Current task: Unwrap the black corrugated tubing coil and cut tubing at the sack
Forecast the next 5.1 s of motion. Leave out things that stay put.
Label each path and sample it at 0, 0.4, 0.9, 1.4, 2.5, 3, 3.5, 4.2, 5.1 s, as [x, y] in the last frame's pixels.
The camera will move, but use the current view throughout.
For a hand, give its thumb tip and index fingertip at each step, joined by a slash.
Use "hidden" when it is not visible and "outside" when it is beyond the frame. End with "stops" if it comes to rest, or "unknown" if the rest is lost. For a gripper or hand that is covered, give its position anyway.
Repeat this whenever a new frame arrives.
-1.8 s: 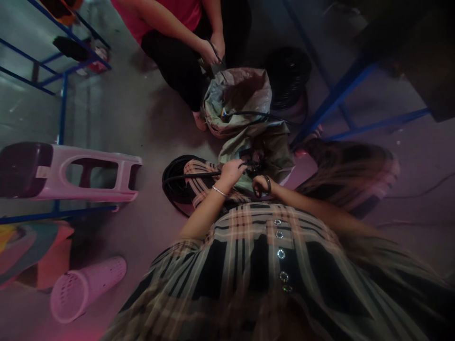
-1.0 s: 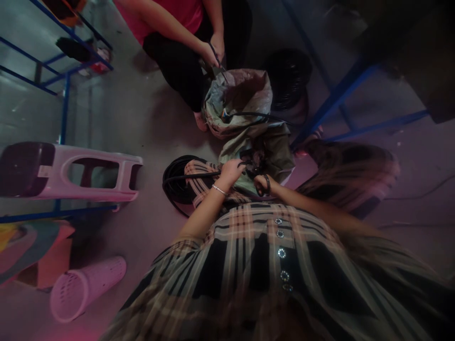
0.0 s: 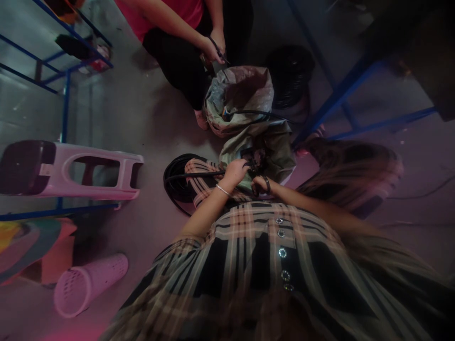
black corrugated tubing: [213, 173] [203, 170] stops
black-handled scissors: [257, 182] [257, 181] [260, 181] [261, 181] hidden [258, 181] [260, 182] [261, 176] [262, 165]
left hand: [247, 166]/[248, 166] [238, 163]/[238, 164] [231, 166]/[231, 168] [232, 165]/[232, 166] [236, 165]/[237, 165] [237, 164]/[237, 164] [238, 164]/[238, 165] [236, 165]/[236, 166] [234, 163]/[235, 163]

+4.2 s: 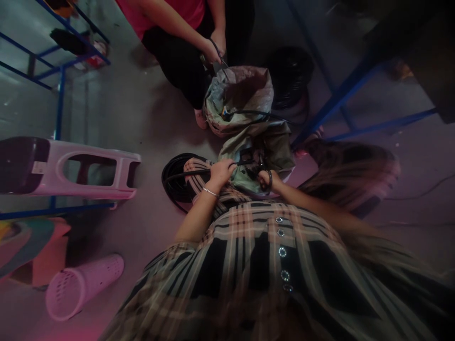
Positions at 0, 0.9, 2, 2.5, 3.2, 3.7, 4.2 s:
black-handled scissors: [260, 176] [262, 165] [254, 175] [256, 177] [258, 177] [252, 179] [253, 179]
left hand: [235, 165]/[235, 166] [234, 162]/[235, 163] [240, 160]/[241, 160] [242, 163]/[242, 163] [236, 166]/[238, 164] [241, 162]/[243, 161] [243, 164]/[244, 162]
right hand: [256, 175]/[259, 178] [259, 163]/[258, 164] [253, 177]/[255, 180] [253, 181]/[255, 183] stops

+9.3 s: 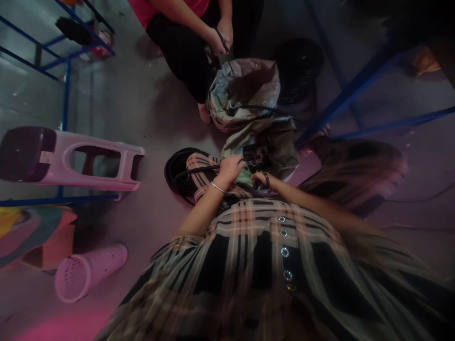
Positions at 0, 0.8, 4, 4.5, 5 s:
black-handled scissors: [256, 177] [257, 177] hidden [261, 167] [262, 168]
left hand: [243, 162]/[243, 162] [243, 161]/[243, 160] [242, 176]/[243, 177] [242, 177]/[241, 176] [238, 170]/[239, 170]

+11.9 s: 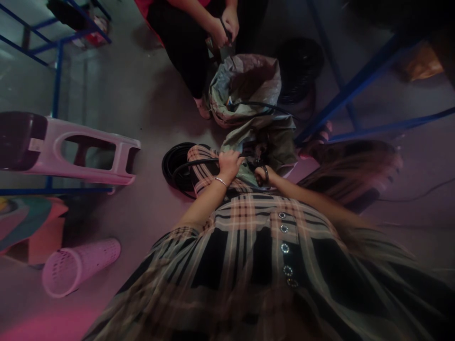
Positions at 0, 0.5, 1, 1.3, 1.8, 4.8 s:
black-handled scissors: [258, 170] [255, 173] [255, 173] [255, 172] [256, 172] [259, 156]

